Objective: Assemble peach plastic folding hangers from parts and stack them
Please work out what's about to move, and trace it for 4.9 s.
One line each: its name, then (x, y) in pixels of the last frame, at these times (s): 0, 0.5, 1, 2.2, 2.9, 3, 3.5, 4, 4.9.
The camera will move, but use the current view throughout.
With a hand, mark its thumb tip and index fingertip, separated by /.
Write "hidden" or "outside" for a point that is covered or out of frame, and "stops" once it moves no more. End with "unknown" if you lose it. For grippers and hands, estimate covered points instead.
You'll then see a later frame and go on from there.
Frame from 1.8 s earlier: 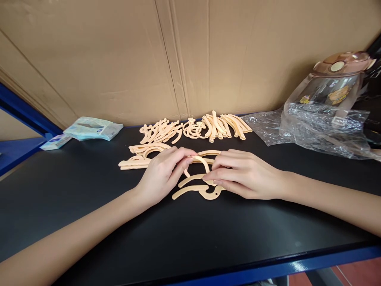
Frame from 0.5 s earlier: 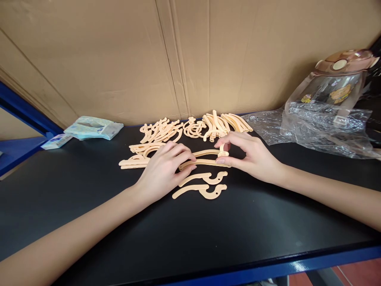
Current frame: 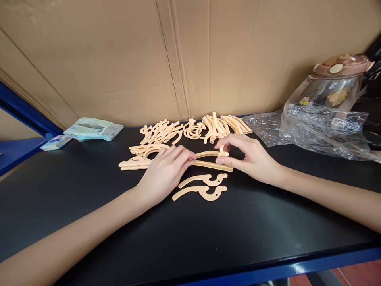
peach plastic hanger hook: (221, 145) (220, 144) (221, 144) (221, 144) (220, 145) (220, 146) (218, 151) stops
peach curved hanger arm: (206, 164) (197, 167) (195, 157) (183, 164) (180, 171) (183, 171) (186, 171) (190, 172) (188, 176)
left hand: (192, 161)/(193, 162) (182, 158)/(192, 159) (190, 156)/(197, 157) (195, 162)/(195, 170) (199, 173)/(194, 176) (200, 173)/(198, 172) (203, 180)/(204, 181) (207, 186)/(206, 183) (204, 183)/(210, 175)
right hand: (215, 160)/(218, 152) (214, 165)/(217, 156) (213, 169)/(216, 157) (215, 168)/(218, 165) (215, 166)/(209, 161) (215, 167)/(209, 160) (217, 174)/(208, 158) (217, 177)/(212, 164) (218, 167)/(209, 147)

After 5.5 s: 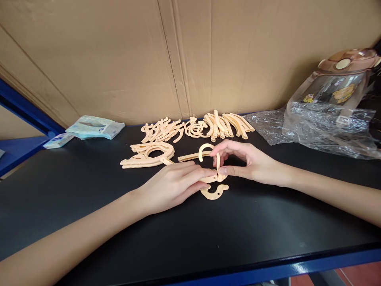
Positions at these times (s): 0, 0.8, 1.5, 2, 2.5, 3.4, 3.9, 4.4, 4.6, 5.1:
peach plastic hanger hook: (216, 155) (219, 151) (220, 149) (219, 149) (221, 153) (220, 153) (223, 151) stops
left hand: (206, 184)/(216, 176) (197, 179)/(215, 170) (201, 178)/(218, 168) (202, 177)/(218, 168) (202, 176)/(215, 168) (205, 178)/(218, 170) (203, 177)/(214, 167) (203, 183)/(224, 175) (202, 182)/(225, 173) (206, 182)/(220, 180)
right hand: (218, 172)/(211, 159) (218, 167)/(213, 158) (219, 161)/(215, 154) (218, 162)/(216, 157) (219, 160)/(221, 158) (214, 172)/(218, 171) (220, 158)/(218, 153) (219, 164)/(213, 159) (220, 165)/(215, 161) (218, 165)/(220, 163)

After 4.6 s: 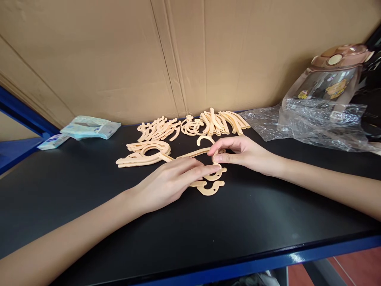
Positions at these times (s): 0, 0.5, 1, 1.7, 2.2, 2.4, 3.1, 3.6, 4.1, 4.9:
left hand: (198, 178)/(219, 168) (200, 178)/(215, 176) (200, 173)/(212, 160) (199, 174)/(217, 164) (199, 172)/(213, 155) (200, 172)/(217, 158) (199, 172)/(217, 158) (199, 174)/(220, 162) (201, 176)/(223, 165) (199, 174)/(221, 159)
right hand: (214, 161)/(210, 157) (212, 161)/(214, 159) (215, 154)/(209, 144) (213, 160)/(213, 158) (214, 156)/(215, 154) (215, 158)/(216, 155) (213, 161)/(215, 160) (216, 157)/(214, 154) (214, 158)/(214, 156) (216, 165)/(216, 160)

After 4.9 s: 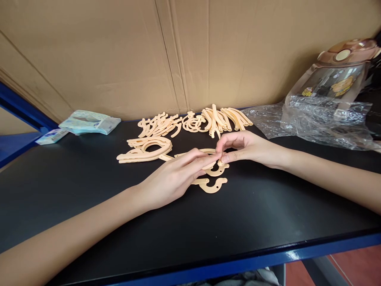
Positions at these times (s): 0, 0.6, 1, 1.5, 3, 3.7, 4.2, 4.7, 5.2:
peach plastic hanger hook: (218, 137) (219, 138) (220, 138) (220, 137) (226, 137) (205, 135) (192, 134) stops
peach curved hanger arm: (188, 165) (190, 167) (190, 166) (188, 165) (185, 165) (179, 169) (171, 173) (169, 174) (168, 176)
peach curved hanger arm: (203, 150) (203, 150) (203, 150) (203, 150) (203, 150) (208, 149) (213, 150) (215, 143) (220, 143)
flat peach notched hanger extension: (208, 172) (208, 172) (208, 172) (208, 172) (208, 172) (201, 164) (207, 159) (209, 162) (209, 162)
left hand: (202, 170)/(224, 156) (206, 174)/(227, 160) (204, 174)/(228, 160) (202, 172)/(224, 159) (203, 169)/(217, 155) (201, 161)/(201, 149) (197, 160)/(197, 152) (193, 158)/(194, 151) (194, 161)/(196, 153)
right hand: (219, 162)/(218, 156) (219, 160)/(218, 155) (216, 161)/(217, 157) (214, 160)/(217, 154) (214, 159)/(213, 157) (215, 152)/(212, 148) (224, 148)/(221, 150) (221, 138)/(224, 139) (226, 126)/(224, 131)

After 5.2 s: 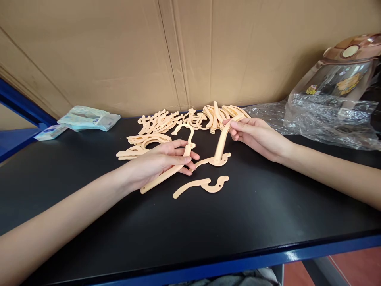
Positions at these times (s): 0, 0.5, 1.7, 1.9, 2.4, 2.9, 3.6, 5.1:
peach plastic hanger hook: (192, 133) (193, 133) (198, 136) (199, 137) (205, 144) (206, 146) (204, 144) (204, 141)
peach curved hanger arm: (168, 173) (168, 174) (170, 177) (170, 177) (169, 178) (168, 183) (170, 183) (171, 181)
peach curved hanger arm: (222, 141) (250, 148) (224, 154) (222, 161) (222, 161) (223, 162) stops
left hand: (195, 159)/(197, 151) (196, 159)/(199, 148) (198, 153)/(204, 160) (197, 154)/(205, 161) (202, 155)/(206, 172) (203, 164)/(212, 161) (202, 163)/(211, 163) (203, 161)/(209, 163)
right hand: (228, 123)/(226, 129) (223, 129)/(224, 141) (219, 158)/(219, 156) (216, 167)/(217, 162) (217, 165)/(215, 162) (217, 166)/(214, 162) (217, 170)/(214, 163) (218, 170)/(216, 165)

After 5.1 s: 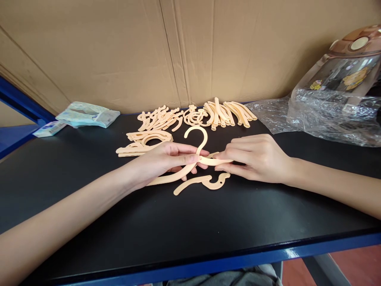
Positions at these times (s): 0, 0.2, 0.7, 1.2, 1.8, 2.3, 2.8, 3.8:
peach plastic hanger hook: (205, 137) (206, 136) (209, 139) (209, 141) (208, 138) (208, 138) (210, 139) (214, 143)
peach curved hanger arm: (171, 178) (171, 178) (173, 180) (172, 180) (173, 179) (173, 179) (173, 180) (178, 182)
left hand: (204, 158)/(211, 160) (204, 156)/(212, 155) (203, 160)/(214, 158) (203, 160)/(214, 161) (207, 158)/(214, 157) (206, 159)/(212, 161) (206, 160)/(212, 161) (207, 166)/(215, 169)

